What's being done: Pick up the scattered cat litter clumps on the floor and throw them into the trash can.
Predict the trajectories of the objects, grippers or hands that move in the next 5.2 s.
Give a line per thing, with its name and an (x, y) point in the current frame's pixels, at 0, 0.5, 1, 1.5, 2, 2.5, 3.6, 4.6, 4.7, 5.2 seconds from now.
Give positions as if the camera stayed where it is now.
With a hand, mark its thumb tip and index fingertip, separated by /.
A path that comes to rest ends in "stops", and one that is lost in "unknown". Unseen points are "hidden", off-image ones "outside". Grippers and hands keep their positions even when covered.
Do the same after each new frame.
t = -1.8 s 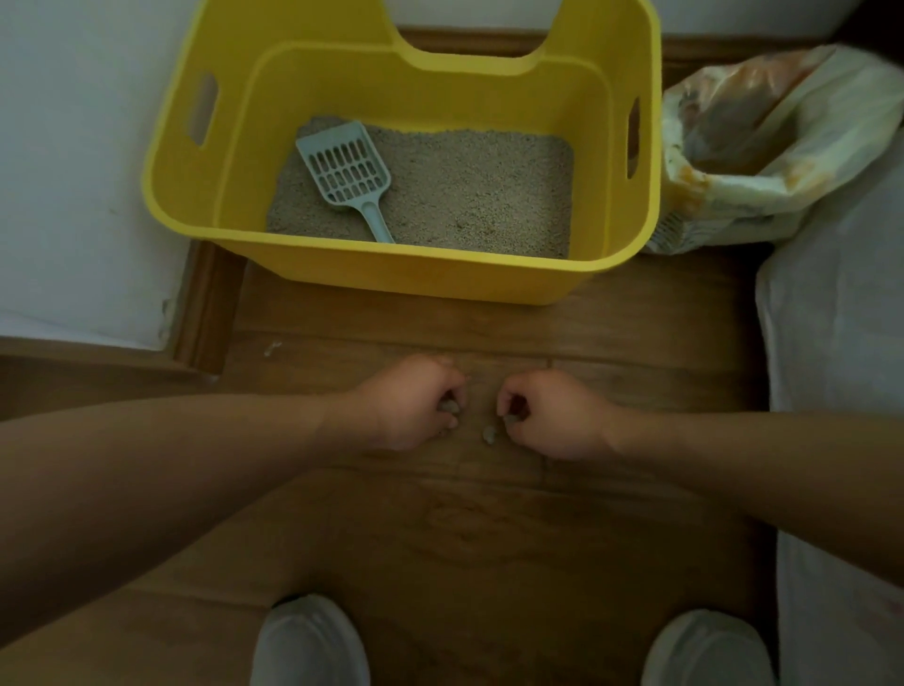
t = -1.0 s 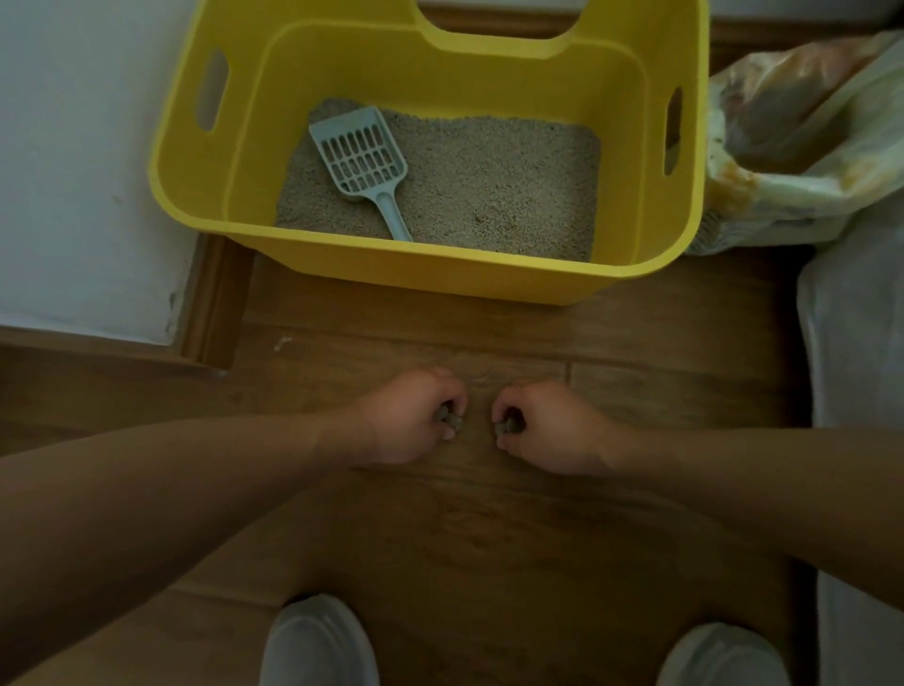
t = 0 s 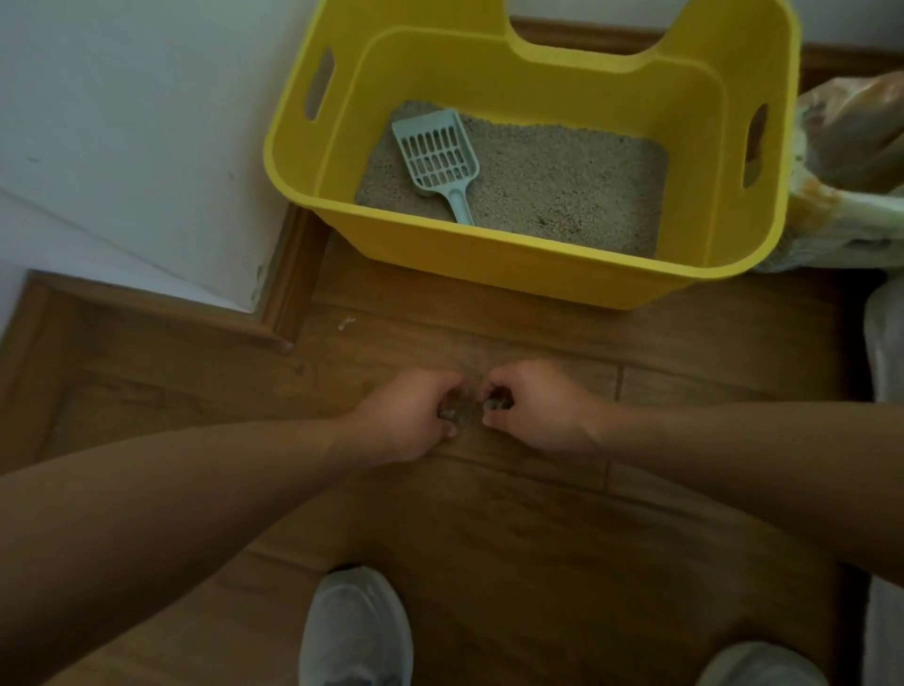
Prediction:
gray cat litter clumps: (449, 413) (462, 408) (477, 394) (510, 358) (553, 329) (832, 78) hidden hidden hidden hidden
gray cat litter clumps: (494, 403) (512, 391) (530, 387) (573, 362) (604, 345) outside hidden hidden hidden hidden
left hand: (458, 426)/(471, 391) (467, 422)/(473, 402) (483, 407)/(485, 389) (519, 375)/(522, 359) (566, 353)/(574, 338) (869, 135)/(892, 47) unknown
right hand: (482, 411)/(476, 400) (501, 399)/(495, 387) (515, 397)/(511, 382) (558, 370)/(551, 352) (586, 356)/(579, 344) outside unknown

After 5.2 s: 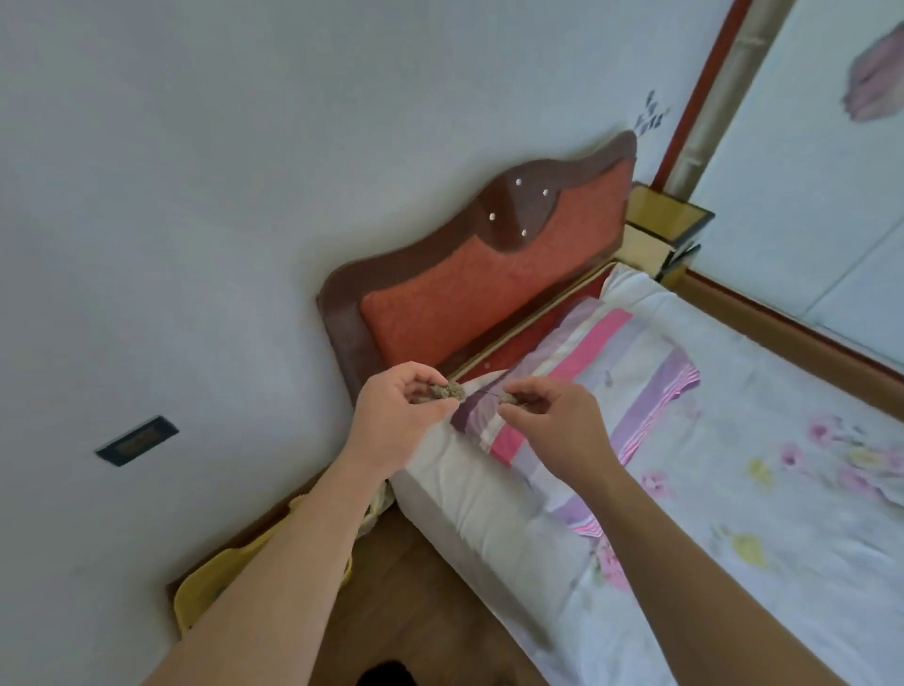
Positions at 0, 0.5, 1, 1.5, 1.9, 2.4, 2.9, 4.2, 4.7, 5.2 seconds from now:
gray cat litter clumps: (442, 392) (632, 394) outside outside hidden hidden hidden hidden hidden hidden
gray cat litter clumps: (508, 397) (706, 432) outside hidden hidden hidden hidden hidden hidden hidden
left hand: (457, 404)/(450, 389) (631, 413)/(635, 395) outside outside unknown
right hand: (504, 408)/(497, 395) (695, 437)/(703, 427) outside unknown

